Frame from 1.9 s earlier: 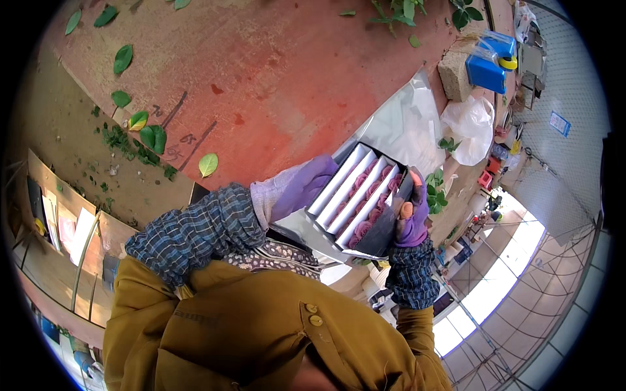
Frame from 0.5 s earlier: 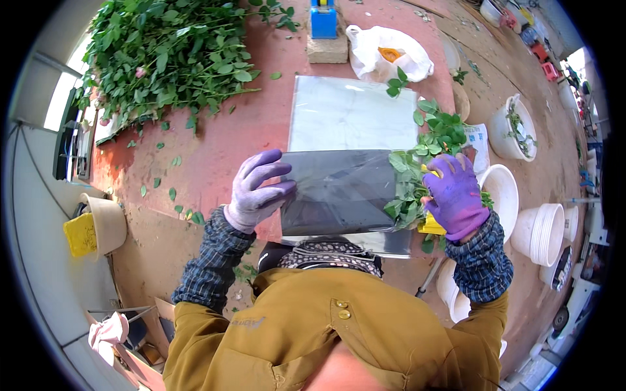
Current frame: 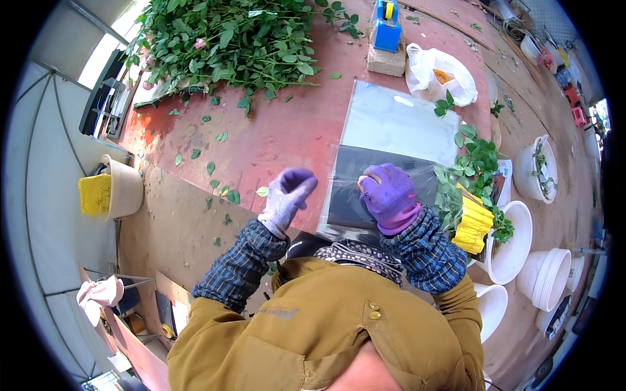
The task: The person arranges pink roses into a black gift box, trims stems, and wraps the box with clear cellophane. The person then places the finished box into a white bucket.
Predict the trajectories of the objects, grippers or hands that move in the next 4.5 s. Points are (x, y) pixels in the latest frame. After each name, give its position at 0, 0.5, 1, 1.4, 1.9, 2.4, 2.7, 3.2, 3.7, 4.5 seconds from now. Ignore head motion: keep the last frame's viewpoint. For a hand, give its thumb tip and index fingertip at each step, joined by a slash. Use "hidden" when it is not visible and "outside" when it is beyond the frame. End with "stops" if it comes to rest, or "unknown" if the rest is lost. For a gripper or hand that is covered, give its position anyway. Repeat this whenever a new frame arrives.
pink rose bouquet in black box and cellophane: (396, 194) (398, 191) (403, 191) (403, 195) (392, 188) (396, 197) (397, 194) (381, 184) (388, 190) (390, 186)
strip of clear tape: (337, 182) (336, 185) (346, 191) hidden hidden hidden hidden hidden hidden hidden
strip of clear tape: hidden hidden hidden hidden hidden hidden (398, 47) (381, 101) (362, 215) hidden
left hand: (314, 182)/(311, 175) (344, 206)/(337, 211) (348, 198)/(343, 201) (347, 186)/(337, 203) (342, 197)/(327, 212) (342, 214)/(339, 225) (344, 215)/(339, 225) (347, 204)/(329, 216) (348, 205)/(340, 218) (325, 129)/(319, 132)
right hand: (362, 194)/(366, 183) (356, 192)/(356, 180) (356, 199)/(353, 188) (360, 204)/(353, 184) (451, 96)/(454, 90) (397, 34)/(403, 37) (396, 48)/(396, 52) (379, 102)/(383, 112) (364, 216)/(368, 238) (400, 33)/(405, 37)

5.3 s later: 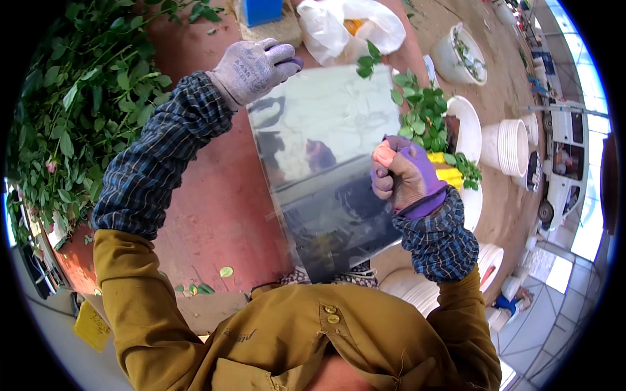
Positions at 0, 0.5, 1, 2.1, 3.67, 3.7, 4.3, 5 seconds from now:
pink rose bouquet in black box and cellophane: (352, 210) (368, 215) (370, 209) (372, 129) (418, 193) (417, 187) (411, 184) (387, 186)
long strip of clear tape: (340, 108) (408, 229) (397, 238) (363, 144) hidden hidden hidden hidden
left hand: (281, 71)/(298, 67) (361, 198)/(373, 194) (361, 258)/(380, 207) (359, 137)/(354, 128) (408, 204)/(426, 181) (410, 201)/(426, 182) (404, 177)/(412, 164) (408, 178)/(415, 157)
right hand: (380, 152)/(381, 157) (423, 258)/(421, 259) (413, 251)/(412, 251) (363, 157)/(362, 161) (436, 182)/(438, 175) (435, 180)/(437, 173) (440, 164)/(446, 158) (434, 153)/(431, 144)

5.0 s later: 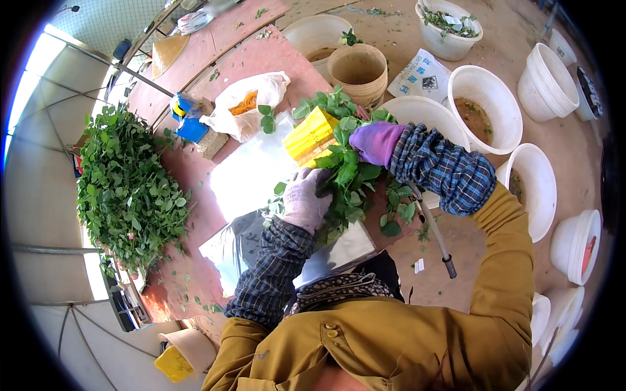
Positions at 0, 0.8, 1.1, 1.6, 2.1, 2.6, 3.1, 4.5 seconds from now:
pink rose bouquet in black box and cellophane: (298, 210) (299, 215) (299, 214) (312, 206) (318, 206) (317, 206) (284, 214) (412, 168)
left hand: (328, 195)/(325, 173) (335, 199)/(329, 176) (341, 193)/(337, 168) (339, 173)/(341, 164) (335, 167)/(336, 158) (334, 169)/(331, 158) (334, 177)/(327, 156) (256, 311)/(240, 303)
right hand: (361, 156)/(357, 149) (355, 163)/(353, 154) (370, 163)/(356, 155) (359, 163)/(360, 166) (353, 155)/(355, 160) (352, 155)/(353, 160) (363, 153)/(366, 154) (402, 109)/(407, 112)

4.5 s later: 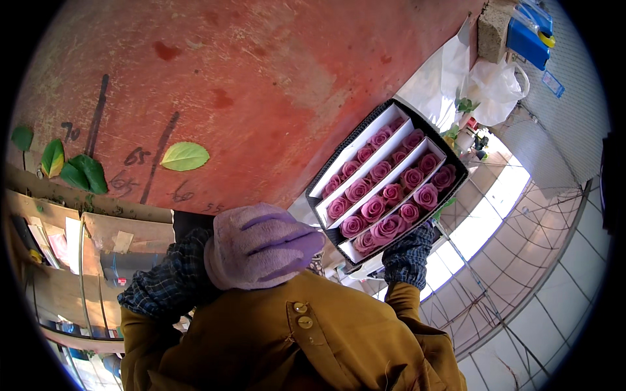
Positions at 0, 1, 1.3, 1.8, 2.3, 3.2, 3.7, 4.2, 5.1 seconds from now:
pink rose bouquet in black box and cellophane: (383, 186) (368, 128) (366, 136) (363, 136) (371, 130) (370, 142) (370, 143) (368, 144) (373, 136)
left hand: (302, 262)/(304, 250) (430, 206)/(443, 206) (417, 185)/(431, 183) (417, 175)/(425, 167) (419, 170)/(420, 163) (423, 182)/(422, 172) (425, 185)/(424, 176) (425, 183)/(425, 175) (412, 191)/(422, 192)
right hand: (433, 201)/(429, 197) (414, 177)/(411, 173) (414, 178)/(410, 175) (415, 181)/(411, 178) (418, 180)/(416, 178) (414, 185)/(420, 186) (406, 183)/(423, 182) (405, 187)/(419, 181) (398, 199)/(404, 181)

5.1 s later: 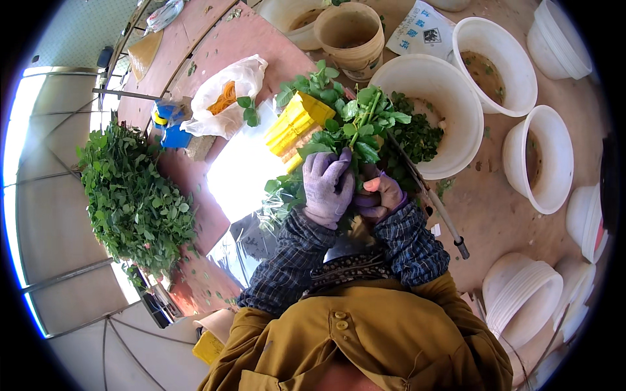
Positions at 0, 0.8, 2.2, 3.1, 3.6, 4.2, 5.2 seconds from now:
pink rose bouquet in black box and cellophane: (293, 210) (292, 204) (291, 231) (291, 231) (291, 231) (287, 219) (247, 184)
long strip of clear tape: hidden hidden hidden (197, 160) (253, 232) (316, 254) (241, 223)
left hand: (345, 172)/(350, 152) (344, 166)/(340, 148) (196, 256)/(183, 246) (183, 137)/(180, 136) (217, 205)/(219, 201) (267, 244)/(269, 220) (237, 207)/(238, 198)
right hand: (366, 186)/(355, 164) (367, 177)/(366, 157) (186, 112)/(192, 104) (205, 181)/(211, 182) (289, 271)/(302, 272) (351, 283)/(355, 280) (250, 244)/(251, 244)

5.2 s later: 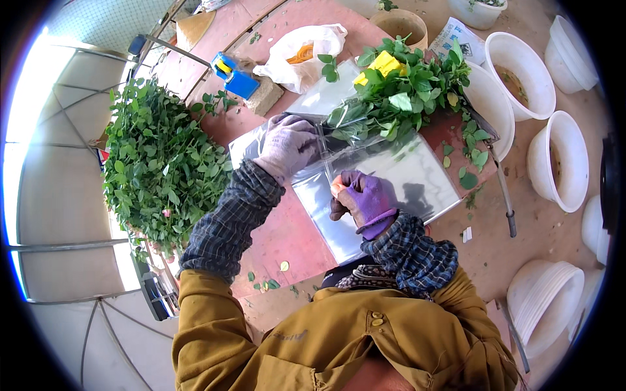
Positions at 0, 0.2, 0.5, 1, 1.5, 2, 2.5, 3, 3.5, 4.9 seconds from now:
pink rose bouquet in black box and cellophane: (323, 132) (319, 130) (324, 131) (334, 125) (261, 137) (187, 7) (543, 13) (585, 172) (565, 179) (560, 206)
left hand: (312, 150)/(315, 141) (303, 142)/(306, 135) (306, 145)/(310, 135) (339, 147)/(337, 94) (241, 169)/(247, 121) (122, 60)/(149, 22) (538, 29)/(564, 37) (583, 153)/(592, 157) (576, 145)/(581, 155) (564, 199)/(559, 194)
right hand: (332, 184)/(331, 186) (325, 173)/(325, 176) (323, 165)/(331, 171) (340, 172)/(347, 176) (390, 202)/(396, 212) (422, 241)/(422, 247) (496, 296)/(491, 298) (517, 317)/(512, 319) (550, 293)/(545, 296) (573, 226)/(573, 222)

